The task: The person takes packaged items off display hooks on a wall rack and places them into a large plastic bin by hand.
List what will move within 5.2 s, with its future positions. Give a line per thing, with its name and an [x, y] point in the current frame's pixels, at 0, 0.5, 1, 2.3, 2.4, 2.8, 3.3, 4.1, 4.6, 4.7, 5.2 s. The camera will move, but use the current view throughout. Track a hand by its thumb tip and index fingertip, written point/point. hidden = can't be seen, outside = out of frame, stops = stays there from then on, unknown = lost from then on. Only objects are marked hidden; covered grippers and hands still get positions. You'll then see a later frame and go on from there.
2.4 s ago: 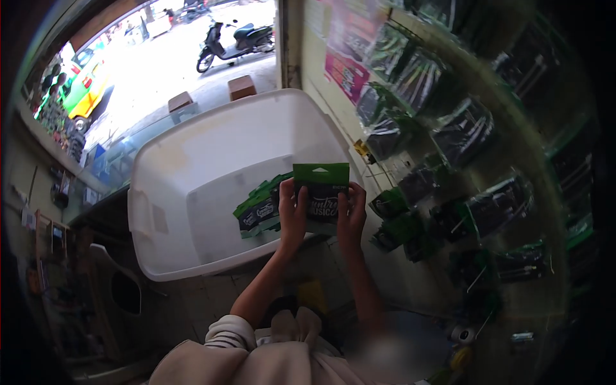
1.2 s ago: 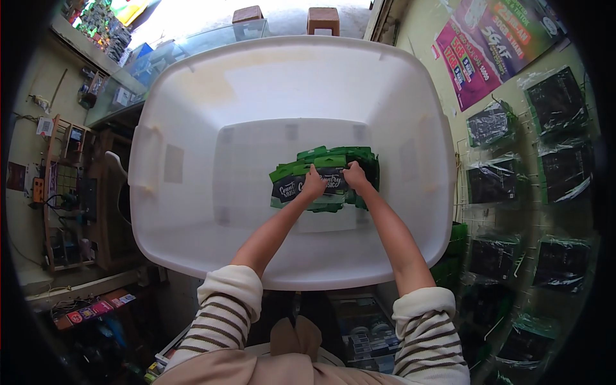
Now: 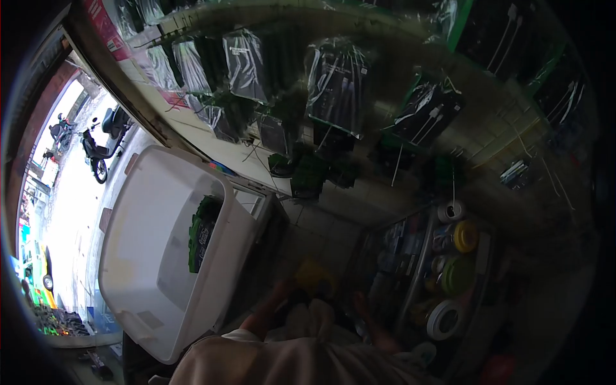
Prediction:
green and black earphone packet bunch: [343, 173] [343, 173] [342, 175] [329, 209] [326, 212] [302, 210] [181, 214] [205, 226] [210, 217] stops
left hand: [294, 284]/[294, 280] [308, 249]/[308, 244] [334, 184]/[328, 171] [322, 212]/[316, 199] [318, 214]/[311, 201] [286, 218]/[271, 201] [174, 227]/[154, 223] [198, 231]/[187, 233] [177, 212]/[165, 206] [182, 211]/[168, 198] [295, 271]/[292, 262]
right hand: [351, 293]/[351, 291] [352, 261]/[352, 261] [350, 187]/[356, 180] [340, 204]/[345, 202] [337, 207]/[343, 205] [318, 204]/[324, 200] [170, 200]/[174, 191] [202, 221]/[203, 211] [171, 207]/[167, 201] [180, 197]/[175, 191] [340, 263]/[339, 262]

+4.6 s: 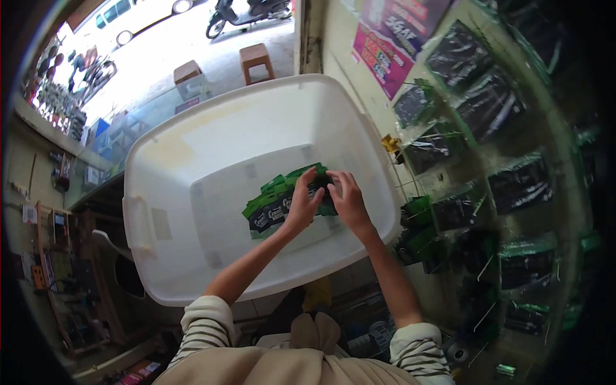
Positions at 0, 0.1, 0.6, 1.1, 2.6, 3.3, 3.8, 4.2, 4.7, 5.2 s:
green and black earphone packet bunch: [436, 264] [436, 264] [436, 264] [436, 264] [427, 274] [418, 293] [362, 240] [298, 188] [298, 197] [310, 192]
left hand: [323, 191]/[314, 169] [354, 220]/[353, 191] [342, 305]/[346, 295] [382, 287]/[389, 281] [422, 276]/[425, 263] [410, 303]/[414, 286] [351, 268]/[334, 246] [289, 204]/[270, 181] [293, 211]/[277, 193] [320, 210]/[312, 185]
right hand: [329, 187]/[329, 174] [371, 211]/[372, 198] [377, 327]/[375, 325] [391, 303]/[393, 300] [431, 282]/[433, 282] [425, 303]/[430, 298] [379, 255]/[393, 236] [304, 186]/[317, 170] [301, 197]/[310, 179] [353, 206]/[355, 188]

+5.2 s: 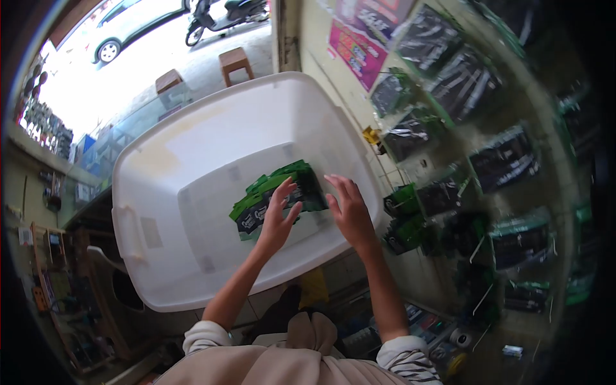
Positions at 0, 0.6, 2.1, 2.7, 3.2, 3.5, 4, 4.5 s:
green and black earphone box bunch: [434, 247] [434, 247] [413, 268] [399, 290] [287, 207] [273, 181] [288, 188] [291, 190]
left hand: [300, 203]/[289, 180] [367, 292]/[372, 284] [400, 274]/[406, 261] [380, 297]/[382, 283] [276, 234]/[252, 217] [271, 194]/[254, 181] [283, 190]/[266, 186] [323, 216]/[326, 198]
right hand: [331, 197]/[331, 178] [386, 315]/[386, 311] [415, 275]/[418, 274] [403, 300]/[412, 292] [307, 223]/[320, 202] [286, 191]/[290, 175] [296, 194]/[300, 183] [365, 228]/[360, 221]

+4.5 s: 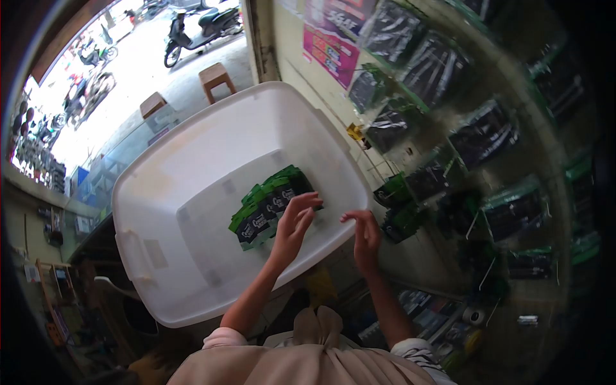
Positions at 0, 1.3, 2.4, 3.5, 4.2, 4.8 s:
green and black earphone packet bunch: hidden [400, 228] [404, 243] [252, 216] [270, 209] [270, 209]
left hand: [314, 212]/[315, 196] [393, 228]/[397, 217] [400, 235]/[399, 220] [245, 226]/[226, 215] [266, 206]/[256, 191] [372, 282]/[377, 272]
right hand: [355, 219]/[350, 213] [410, 238]/[417, 235] [420, 256]/[429, 243] [257, 211]/[259, 204] [270, 210]/[268, 201] [405, 283]/[398, 279]

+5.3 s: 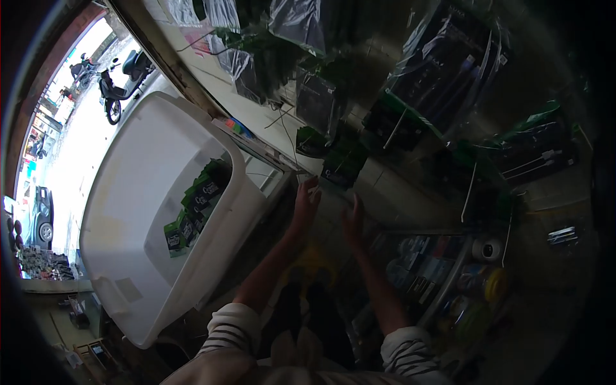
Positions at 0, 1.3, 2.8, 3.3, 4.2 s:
green and black earphone packet bunch: [338, 173] [317, 213] [193, 224] [196, 212] [196, 212]
left hand: [320, 193]/[316, 178] [302, 205]/[300, 196] [190, 232]/[178, 233] [149, 207]/[145, 195] [312, 221]/[310, 207]
right hand: [343, 206]/[355, 193] [339, 206]/[345, 199] [189, 220]/[192, 207] [148, 206]/[147, 196] [356, 215]/[359, 207]

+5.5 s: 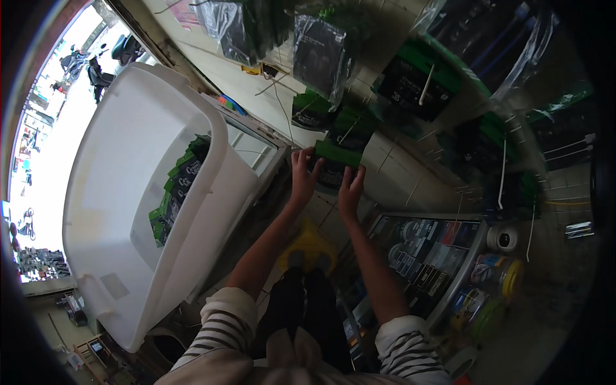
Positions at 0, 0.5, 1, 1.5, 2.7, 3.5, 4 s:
green and black earphone packet bunch: [334, 167] [267, 221] [67, 228] [162, 205] [148, 202] hidden hidden
left hand: [319, 161]/[312, 148] [230, 228]/[210, 210] [63, 237]/[61, 231] [158, 213]/[144, 212] [285, 266]/[289, 250] [321, 168]/[319, 154] [336, 139]/[333, 124]
right hand: [349, 168]/[354, 163] [299, 217]/[315, 181] [69, 221]/[74, 198] [164, 197]/[168, 185] [332, 246]/[326, 241] [357, 178]/[368, 165] [363, 144]/[372, 135]

